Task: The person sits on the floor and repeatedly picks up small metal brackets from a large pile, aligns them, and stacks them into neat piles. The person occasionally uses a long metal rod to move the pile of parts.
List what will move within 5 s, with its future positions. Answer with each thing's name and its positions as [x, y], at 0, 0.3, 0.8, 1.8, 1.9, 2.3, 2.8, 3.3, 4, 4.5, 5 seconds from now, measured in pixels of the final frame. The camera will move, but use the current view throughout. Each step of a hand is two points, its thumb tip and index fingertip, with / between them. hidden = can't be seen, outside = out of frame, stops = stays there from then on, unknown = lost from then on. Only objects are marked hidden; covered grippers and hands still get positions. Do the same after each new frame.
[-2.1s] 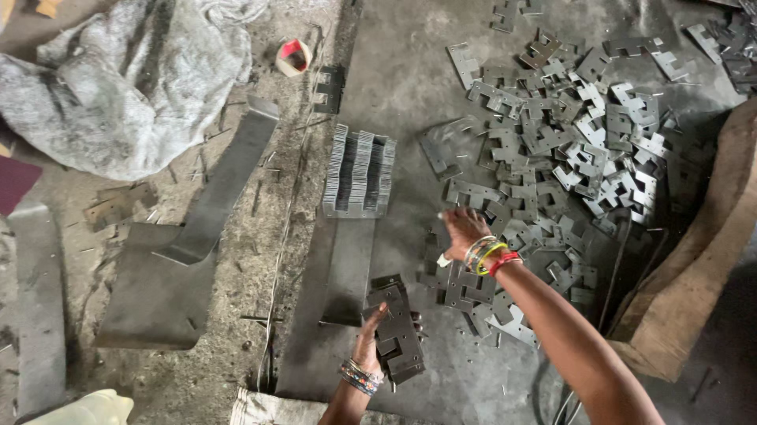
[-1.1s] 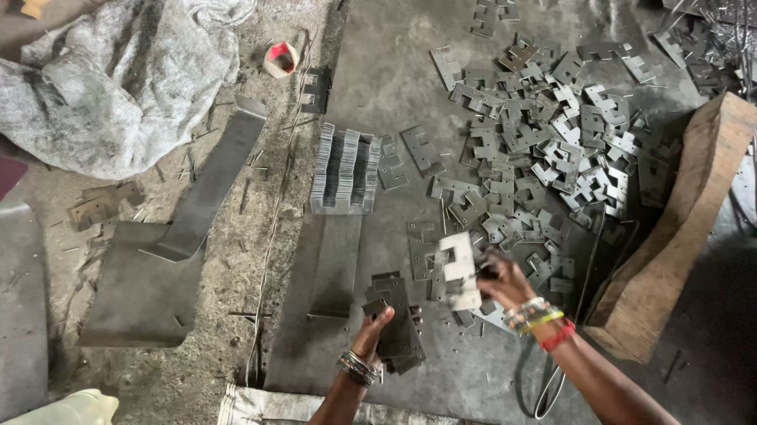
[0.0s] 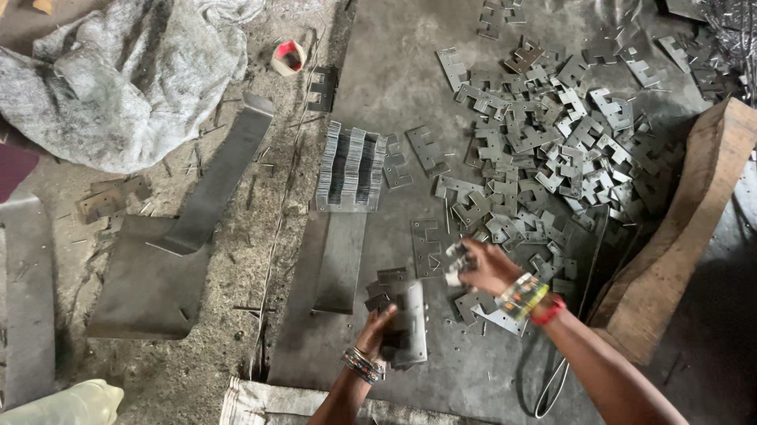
bunch of E-shaped metal brackets: [400, 321] [394, 322] [394, 318] [426, 319] [419, 315] [415, 310] [416, 313] [438, 324] [453, 368] [467, 374] [480, 379]
left hand: [397, 307]/[403, 301] [405, 316]/[402, 308] [365, 292]/[395, 294] [431, 304]/[428, 298] [431, 301]/[431, 299] [422, 300]/[423, 295] [424, 303]/[423, 298] [449, 345]/[449, 321] [438, 334]/[438, 337] [451, 345]/[451, 328] [470, 397]/[472, 356]
right hand: [461, 275]/[457, 248] [424, 250]/[446, 223] [430, 282]/[417, 257] [489, 330]/[486, 316] [472, 348]/[469, 320] [476, 343]/[476, 321] [497, 326]/[497, 316] [489, 335]/[504, 298] [468, 391]/[484, 355] [474, 396]/[502, 354] [477, 394]/[497, 356]

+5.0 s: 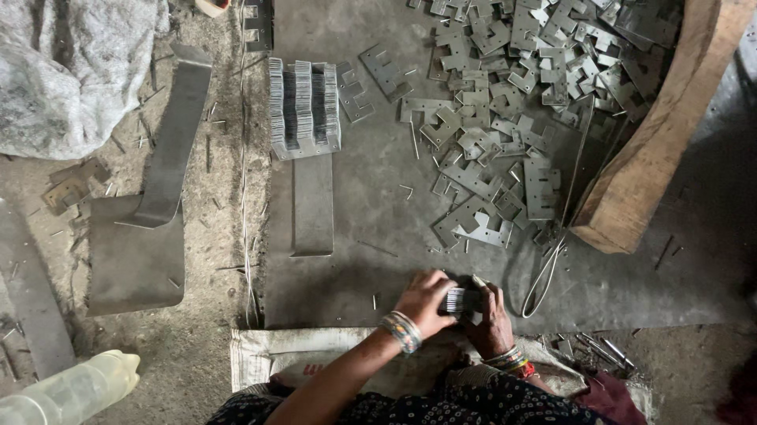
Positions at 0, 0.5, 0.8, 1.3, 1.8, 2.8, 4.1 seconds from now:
bunch of E-shaped metal brackets: [464, 302] [438, 281] [342, 180] [310, 152] [307, 154] [308, 144] [308, 144]
long bent metal rod: [571, 207] [571, 207] [571, 207] [571, 207] [571, 207] hidden [623, 141]
left hand: [454, 320]/[453, 283] [441, 294]/[423, 271] [343, 200]/[331, 177] [303, 178]/[279, 124] [306, 178]/[253, 144] [292, 178]/[252, 132] [341, 190]/[313, 182]
right hand: [461, 317]/[478, 279] [461, 320]/[482, 286] [457, 321]/[480, 288] [459, 316]/[473, 287] [456, 251]/[463, 227] [330, 198]/[349, 154] [567, 181]/[567, 186]

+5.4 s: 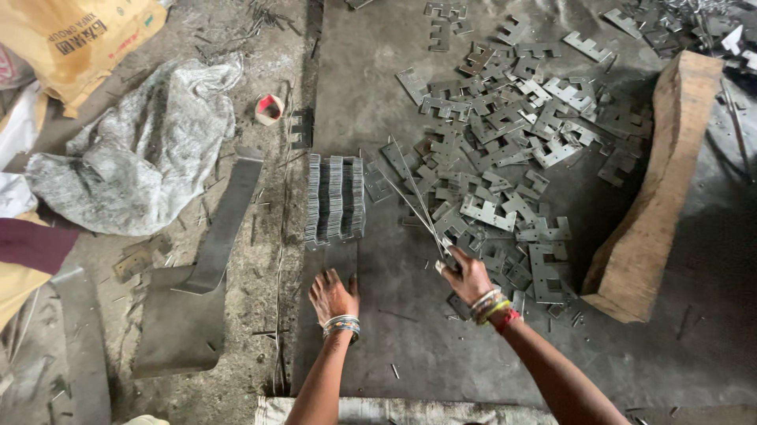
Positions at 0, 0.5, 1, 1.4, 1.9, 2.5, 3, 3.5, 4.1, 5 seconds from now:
long bent metal rod: [422, 213] [460, 279] [594, 235] [588, 223] [628, 139] [548, 235] [546, 261] [475, 276] [553, 297] [581, 251]
right hand: [441, 268]/[447, 245] [520, 353]/[524, 327] [569, 294]/[587, 284] [568, 272]/[575, 264] [610, 161]/[619, 162] [504, 289]/[534, 272] [527, 333]/[546, 312] [526, 357]/[533, 332] [512, 367]/[525, 349] [546, 316]/[555, 297]

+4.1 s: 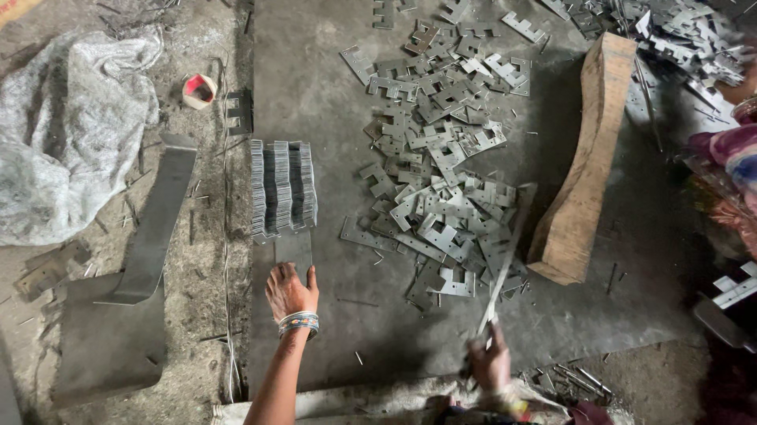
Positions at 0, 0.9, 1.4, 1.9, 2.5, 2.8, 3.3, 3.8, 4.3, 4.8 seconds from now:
long bent metal rod: [505, 269] [528, 226] [522, 228] stops
bunch of E-shaped metal brackets: hidden hidden hidden hidden [405, 311] [417, 315] [401, 307] [382, 309] [379, 309] [356, 316]
left hand: [312, 267]/[292, 266] [310, 271]/[290, 272] [324, 267]/[306, 261] [424, 288]/[419, 278] [397, 284]/[393, 280] [412, 297]/[399, 288] [406, 301]/[386, 290] [378, 294]/[380, 288] [341, 287]/[382, 288] [326, 298]/[357, 290]
right hand: [471, 339]/[482, 320] [499, 288]/[507, 269] [472, 315]/[484, 307] [479, 305]/[494, 301] [471, 304]/[475, 300] [482, 294]/[498, 282] [487, 287]/[496, 282] [459, 279]/[467, 265] [440, 328]/[452, 306] [461, 308]/[464, 299]

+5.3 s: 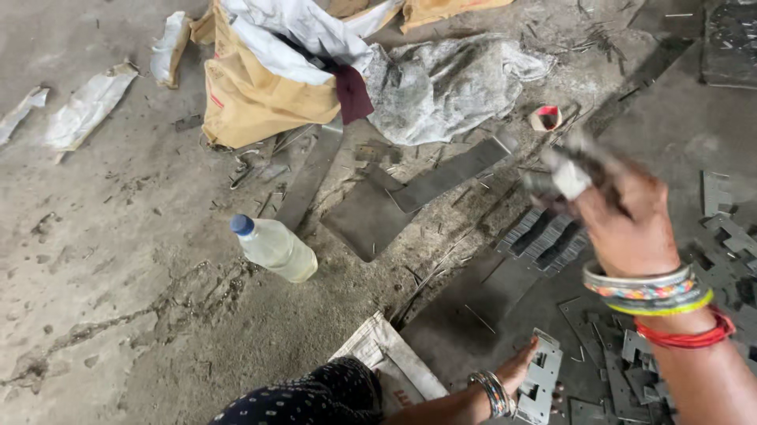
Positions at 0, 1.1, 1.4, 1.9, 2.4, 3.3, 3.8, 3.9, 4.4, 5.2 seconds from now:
bunch of E-shaped metal brackets: [539, 378] [505, 298] [485, 288] [481, 290] [487, 292] [494, 297] [496, 297] [496, 297] [497, 297] [545, 352]
left hand: [530, 338]/[548, 359] [495, 270]/[513, 286] [475, 260]/[493, 275] [471, 262]/[488, 280] [479, 262]/[492, 279] [487, 264]/[504, 290] [490, 265]/[507, 291] [490, 265]/[506, 291] [491, 265]/[507, 290] [542, 323]/[558, 350]
right hand: [579, 209]/[580, 182] outside/[527, 416] [522, 402]/[524, 395] [529, 353]/[533, 355] outside outside outside outside outside outside

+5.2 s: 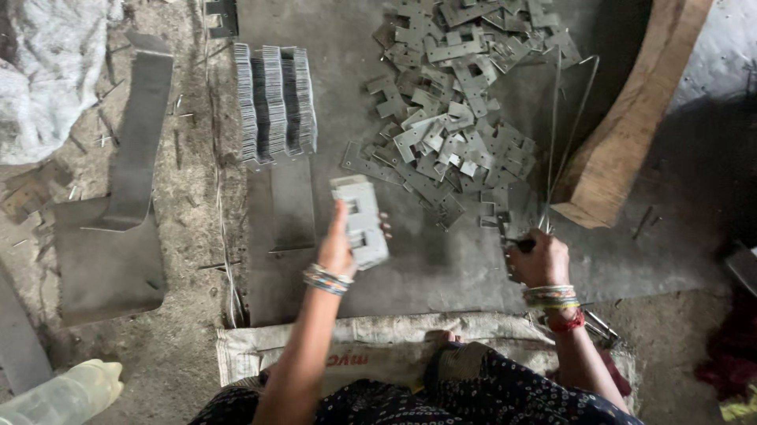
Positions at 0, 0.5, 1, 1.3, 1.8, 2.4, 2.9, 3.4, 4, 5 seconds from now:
bunch of E-shaped metal brackets: [361, 222] [389, 238] [376, 246] [388, 251] [385, 247] [380, 253] [382, 253] [390, 250] [398, 258] [393, 262]
left hand: [336, 204]/[369, 206] [361, 215]/[375, 215] [352, 226]/[382, 228] [358, 227]/[398, 235] [351, 223]/[397, 230] [354, 226]/[376, 232] [363, 242]/[368, 225] [357, 223]/[402, 234] [381, 241]/[390, 241] [373, 246]/[375, 243]
right hand: [510, 247]/[517, 242] [472, 236]/[474, 221] [432, 241]/[439, 223] [454, 197]/[464, 177] [458, 186]/[473, 148] [434, 220]/[431, 198] [447, 193]/[448, 173] [510, 199]/[522, 175] [486, 195]/[505, 185] [478, 207]/[474, 180]

